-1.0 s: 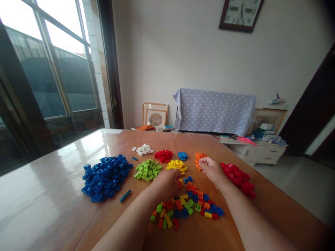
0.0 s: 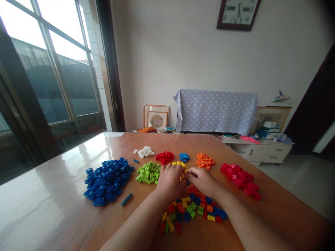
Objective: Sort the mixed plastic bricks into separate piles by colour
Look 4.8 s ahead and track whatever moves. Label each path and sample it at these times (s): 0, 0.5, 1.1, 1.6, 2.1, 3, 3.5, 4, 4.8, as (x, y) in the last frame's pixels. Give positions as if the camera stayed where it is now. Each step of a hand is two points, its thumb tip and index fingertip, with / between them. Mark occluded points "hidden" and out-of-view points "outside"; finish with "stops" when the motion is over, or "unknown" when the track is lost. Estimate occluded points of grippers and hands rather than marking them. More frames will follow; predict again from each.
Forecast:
small dark blue brick: (192, 181) (192, 181) (192, 181) (192, 180) (166, 170) (129, 155) (89, 172) stops
small yellow brick: (183, 176) (188, 171) hidden hidden hidden hidden hidden hidden hidden
left hand: (184, 179)/(184, 175) (176, 170)/(177, 166) (173, 171)/(176, 168) (171, 175)/(175, 174) (185, 175)/(184, 179) (126, 156)/(127, 155) unknown
right hand: (186, 175)/(185, 178) (189, 172)/(190, 172) (192, 173)/(189, 172) (193, 182)/(192, 180) (186, 178)/(188, 177) (193, 171)/(192, 171) (195, 171)/(194, 170) (193, 172)/(193, 173) (189, 194)/(189, 191)

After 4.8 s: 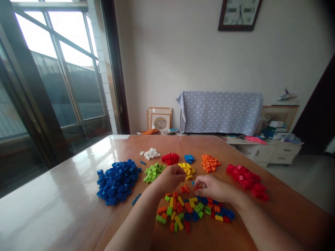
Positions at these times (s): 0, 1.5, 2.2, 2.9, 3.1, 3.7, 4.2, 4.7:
orange brick: (183, 189) hidden (198, 168) (205, 162) hidden hidden hidden hidden
narrow orange brick: (187, 189) (187, 189) (187, 189) (187, 189) (187, 188) (200, 167) (211, 165) hidden
left hand: (186, 179)/(186, 178) (180, 193)/(184, 188) (187, 175)/(184, 169) (184, 175)/(184, 173) (183, 175)/(184, 173) (183, 173)/(183, 171) (183, 174)/(184, 172) (184, 176)/(185, 174)
right hand: (196, 194)/(196, 192) (193, 183)/(192, 183) (196, 171)/(197, 169) (203, 167)/(203, 166) (188, 185)/(192, 183) (200, 168)/(201, 170) (213, 164)/(214, 162) (201, 193)/(201, 187)

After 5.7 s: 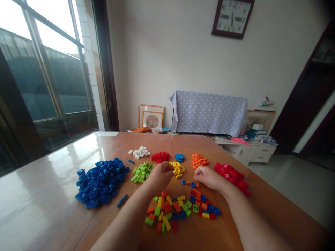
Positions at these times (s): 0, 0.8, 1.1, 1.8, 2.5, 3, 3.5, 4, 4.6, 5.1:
small orange brick: (188, 183) (188, 183) (188, 183) (188, 181) (203, 165) hidden hidden hidden hidden hidden
small orange brick: (198, 185) (198, 185) (198, 185) (198, 185) (198, 185) (198, 185) (199, 181) (203, 168) hidden hidden
right hand: (196, 177)/(196, 177) (202, 164)/(201, 163) (195, 171)/(192, 169) (189, 181)/(188, 180) (203, 162)/(204, 162) (201, 174)/(199, 172) (200, 179)/(199, 178) (204, 170)/(206, 168) (202, 170)/(203, 170) (191, 192)/(191, 194)

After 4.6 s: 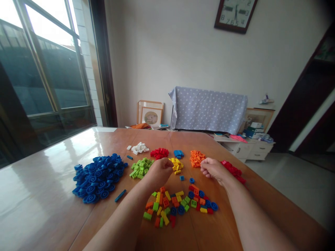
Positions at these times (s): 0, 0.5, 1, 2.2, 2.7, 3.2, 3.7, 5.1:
left hand: (172, 170)/(173, 170) (171, 170)/(172, 169) (172, 173)/(175, 173) (174, 167)/(175, 166) (147, 177)/(149, 174) (58, 191)/(67, 187) (59, 193)/(68, 184) (174, 233)/(160, 186)
right hand: (201, 167)/(202, 167) (189, 188)/(189, 190) (195, 178)/(194, 177) (201, 158)/(200, 157) (191, 194)/(189, 191) (187, 212)/(185, 208) (189, 210)/(187, 207) (215, 201)/(208, 196)

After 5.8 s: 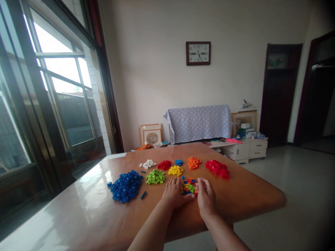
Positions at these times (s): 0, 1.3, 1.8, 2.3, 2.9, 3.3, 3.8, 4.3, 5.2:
small orange brick: hidden hidden hidden hidden hidden hidden hidden (195, 191) (195, 160)
left hand: (192, 196)/(181, 178) (183, 179)/(184, 176) (156, 191)/(159, 189) (151, 195)/(155, 190) (171, 198)/(174, 195) (173, 199)/(175, 195) (173, 199)/(175, 197) (169, 196)/(171, 191) (170, 175)/(173, 174)
right hand: (200, 180)/(198, 180) (198, 180)/(196, 181) (199, 182)/(198, 181) (200, 182)/(200, 181) (210, 181)/(208, 180) (205, 195)/(207, 194) (202, 196)/(199, 193) (196, 192)/(196, 191) (194, 159)/(197, 161)

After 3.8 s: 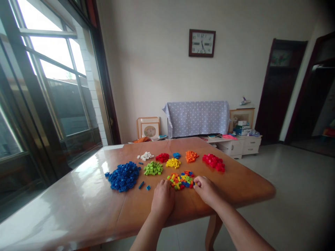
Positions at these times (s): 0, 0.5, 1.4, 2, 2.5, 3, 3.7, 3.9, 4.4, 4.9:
small orange brick: hidden (191, 183) (193, 153) (195, 154) hidden hidden hidden hidden hidden hidden
small orange brick: hidden hidden hidden hidden hidden (176, 173) (192, 154) hidden hidden hidden
small orange brick: hidden hidden hidden hidden hidden hidden (174, 169) (174, 167) (174, 163) (192, 153)
left hand: (170, 189)/(173, 188) (166, 187)/(169, 182) (168, 167)/(171, 167) (168, 169)/(171, 167) (169, 168)/(172, 167) (171, 173)/(173, 174) (170, 172)/(173, 170) (172, 169)/(173, 169) (176, 163)/(173, 165) (174, 163)/(172, 166)
right hand: (198, 187)/(196, 185) (193, 183)/(193, 183) (192, 152)/(194, 154) (195, 151)/(196, 151) (181, 165)/(181, 166) (179, 175)/(178, 174) (192, 152)/(195, 153) (193, 152)/(195, 152) (176, 163)/(175, 164) (192, 153)/(192, 153)

